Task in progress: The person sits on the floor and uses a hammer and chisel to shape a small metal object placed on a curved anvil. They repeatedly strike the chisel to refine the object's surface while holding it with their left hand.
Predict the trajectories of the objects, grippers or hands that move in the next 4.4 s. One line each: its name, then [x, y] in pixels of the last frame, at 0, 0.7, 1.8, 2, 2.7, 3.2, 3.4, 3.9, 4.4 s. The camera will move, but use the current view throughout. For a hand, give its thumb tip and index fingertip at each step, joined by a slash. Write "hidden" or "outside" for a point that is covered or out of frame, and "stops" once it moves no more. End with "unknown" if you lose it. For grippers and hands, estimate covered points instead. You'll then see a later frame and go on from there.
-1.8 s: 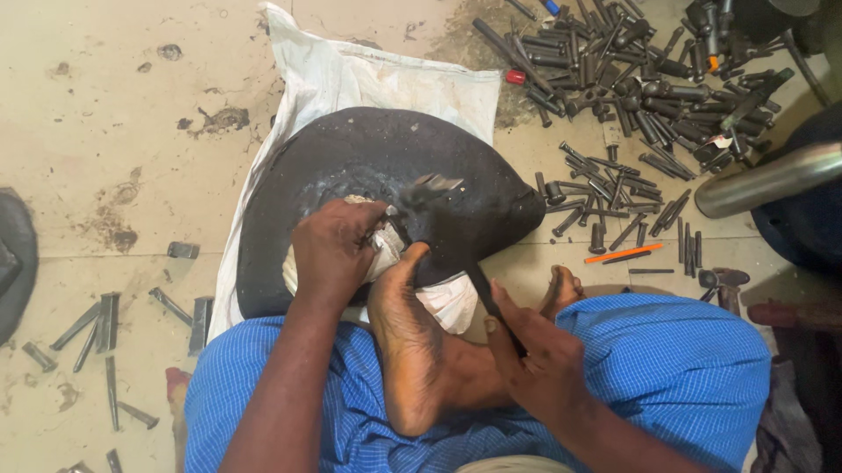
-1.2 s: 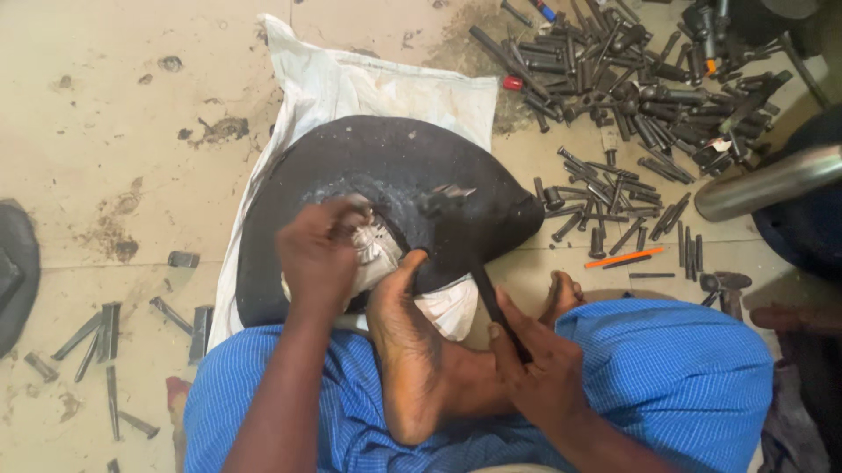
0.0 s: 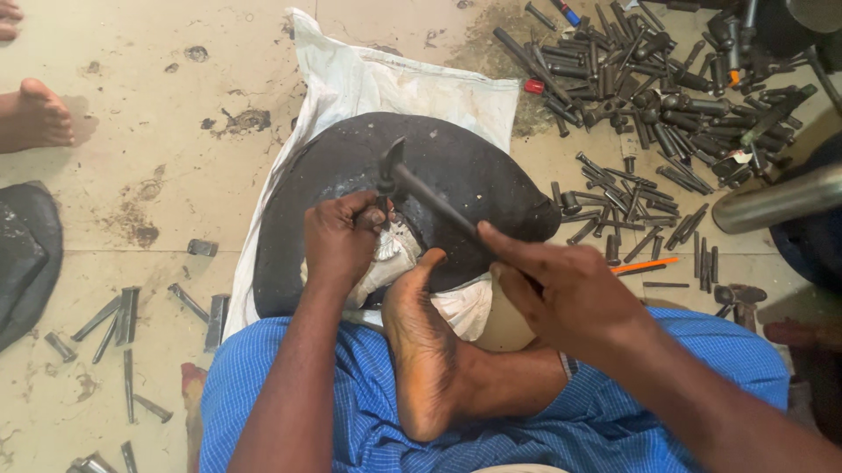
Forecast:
black-handled hammer: [454, 221] [475, 229] [486, 279] [488, 282] [492, 264] [488, 222] [488, 178] [460, 222] [471, 259]
small steel chisel: [384, 204] [391, 209] [408, 218] [411, 221] [379, 202] [384, 201] [385, 202] [392, 208] [397, 216]
left hand: [380, 212]/[388, 202] [386, 215]/[392, 197] [389, 231]/[403, 213] [389, 235]/[407, 215] [377, 213]/[382, 197] [379, 211]/[389, 199] [379, 213]/[388, 201] [386, 215]/[390, 199] [383, 225]/[397, 204]
right hand: [501, 277]/[485, 223] [510, 294]/[505, 243] [501, 337]/[503, 295] [500, 342]/[505, 302] [507, 328]/[516, 287] [517, 293]/[519, 243] [523, 268]/[527, 209] [505, 287]/[493, 232] [504, 322]/[502, 277]

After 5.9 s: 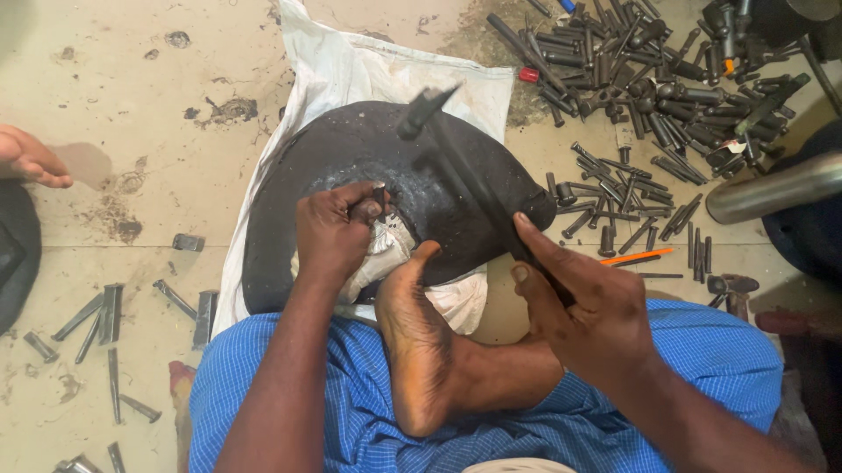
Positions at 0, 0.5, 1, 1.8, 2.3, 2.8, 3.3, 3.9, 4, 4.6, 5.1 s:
black-handled hammer: [479, 194] [453, 206] [465, 250] [538, 220] [524, 164] [465, 159] [429, 199] [433, 212] [446, 199] [462, 216] [461, 239]
small steel chisel: [379, 194] [382, 196] [391, 207] [344, 200] [376, 194] [373, 193] [372, 192] [375, 198] [376, 200] [380, 202] [385, 206]
left hand: [374, 205]/[385, 190] [378, 205]/[385, 193] [378, 213]/[391, 193] [355, 209]/[354, 191] [375, 204]/[380, 190] [373, 206]/[380, 189] [370, 206]/[377, 191] [373, 206]/[379, 189] [373, 207]/[379, 190] [378, 210]/[384, 193] [386, 211]/[384, 196]
right hand: [519, 278]/[521, 221] [506, 274]/[493, 220] [503, 312]/[502, 268] [493, 224]/[484, 220] [556, 252]/[550, 208] [537, 246]/[528, 175] [507, 238]/[507, 231] [507, 283]/[478, 214] [517, 283]/[494, 218] [522, 303]/[509, 247] [518, 319]/[508, 275]

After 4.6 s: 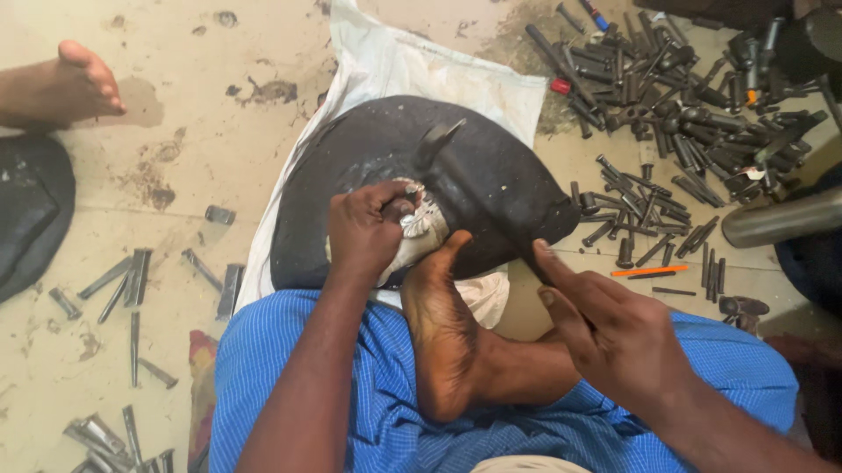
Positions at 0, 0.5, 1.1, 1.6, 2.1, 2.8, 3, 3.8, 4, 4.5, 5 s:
black-handled hammer: [493, 213] [489, 236] [512, 249] [513, 265] [497, 278] [542, 223] [542, 211] [480, 170] [497, 160] [500, 99] [462, 200]
small steel chisel: [409, 194] [413, 199] [422, 205] [430, 211] [436, 215] [402, 187] [402, 187] [393, 185] [397, 188] stops
left hand: [406, 202]/[413, 186] [413, 204]/[413, 189] [407, 209]/[421, 193] [409, 219]/[429, 201] [430, 225]/[433, 208] [400, 195]/[409, 184] [398, 196]/[410, 184] [394, 196]/[402, 184] stops
right hand: [545, 303]/[539, 247] [539, 319]/[533, 274] [538, 326]/[542, 284] [529, 339]/[537, 301] [523, 343]/[533, 307] [567, 313]/[578, 267] [572, 302]/[582, 253] [543, 260]/[533, 205] [563, 258]/[559, 200] [566, 240]/[569, 178] [537, 287]/[518, 232]

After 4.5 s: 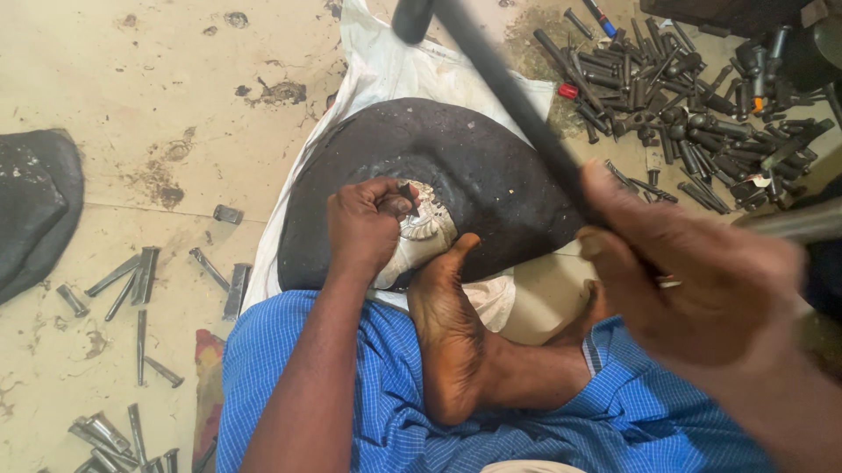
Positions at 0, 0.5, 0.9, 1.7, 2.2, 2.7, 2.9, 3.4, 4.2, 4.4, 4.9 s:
black-handled hammer: [513, 102] [471, 203] [494, 197] [502, 240] [505, 256] [512, 271] [519, 275] [542, 246] [540, 252] [512, 271] [528, 277]
small steel chisel: [404, 191] [406, 191] [409, 197] [415, 202] [423, 207] [430, 213] [411, 203] [413, 198] [427, 210] [431, 215] [391, 195]
left hand: [402, 202]/[415, 192] [404, 201]/[409, 190] [407, 204]/[412, 189] [413, 206]/[417, 194] [413, 211]/[422, 197] [405, 222]/[429, 203] [401, 217]/[414, 197] [414, 202]/[414, 190] [403, 219]/[425, 203] [406, 230]/[431, 208] [393, 206]/[402, 191]
right hand: [578, 245]/[581, 182] [545, 291]/[527, 236] [554, 294]/[547, 244] [553, 324]/[551, 282] [543, 332]/[545, 294] [535, 339]/[541, 306] [541, 343]/[553, 310] [558, 334]/[575, 293] [548, 340]/[561, 301] [532, 335]/[537, 300] [541, 343]/[553, 313]

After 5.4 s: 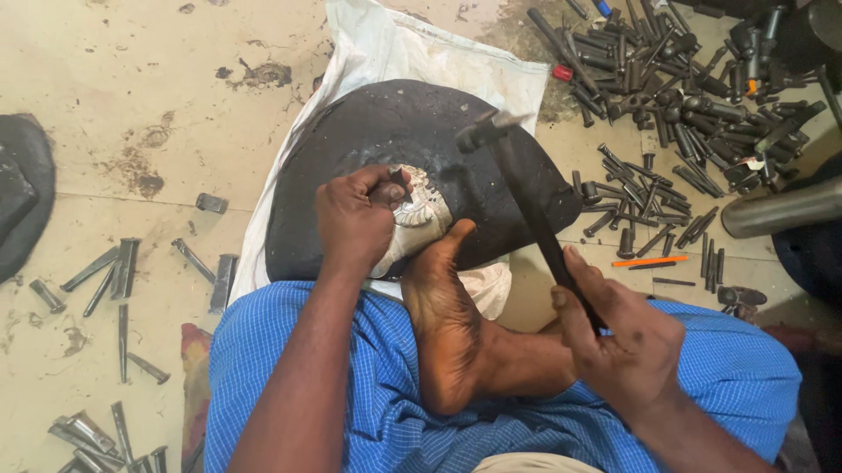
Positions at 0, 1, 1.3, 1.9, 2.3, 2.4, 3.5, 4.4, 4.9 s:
black-handled hammer: [533, 214] [482, 164] [481, 178] [488, 219] [479, 231] [492, 233] [491, 256] [529, 238] [547, 157]
small steel chisel: [397, 177] [399, 181] [401, 185] [404, 188] [406, 192] [407, 191] [420, 204] [399, 181] [398, 181]
left hand: [396, 189]/[406, 178] [396, 188]/[404, 173] [401, 191]/[406, 174] [403, 194]/[403, 180] [403, 197]/[404, 183] [402, 197]/[405, 185] [398, 212]/[422, 192] [396, 187]/[406, 176] [396, 190]/[408, 180]
right hand: [559, 296]/[573, 250] [540, 265]/[530, 214] [545, 279]/[535, 221] [544, 300]/[540, 251] [536, 319]/[531, 268] [540, 314]/[537, 269] [530, 328]/[531, 292] [552, 321]/[566, 279] [583, 267]/[603, 213]

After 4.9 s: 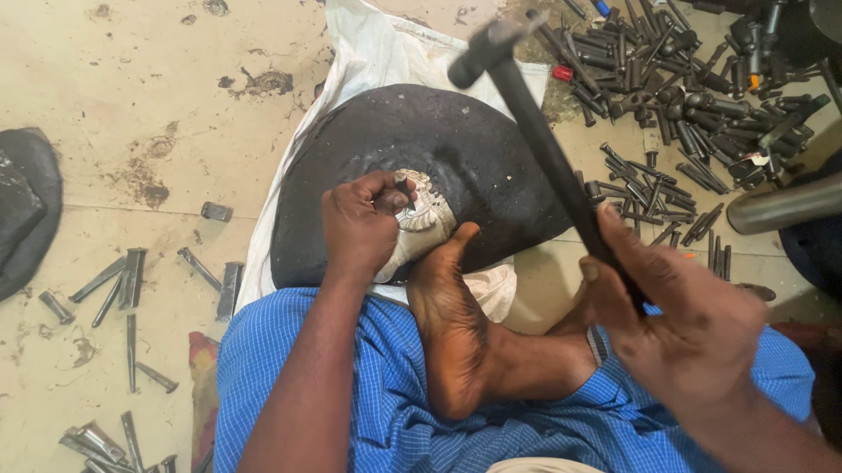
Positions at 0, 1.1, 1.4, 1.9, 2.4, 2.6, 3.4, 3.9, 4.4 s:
black-handled hammer: [550, 158] [491, 210] [494, 226] [480, 243] [494, 251] [529, 227] [582, 114] [471, 199] [507, 227]
small steel chisel: [401, 185] [405, 192] [407, 195] [408, 202] [415, 202] [400, 187] [400, 187] [404, 189] [413, 194]
right hand: [589, 268]/[609, 213] [551, 300]/[542, 248] [547, 311]/[546, 267] [548, 320]/[549, 280] [549, 317]/[551, 280] [566, 307]/[575, 267] [610, 247]/[623, 193] [552, 296]/[537, 236] [558, 309]/[559, 271]

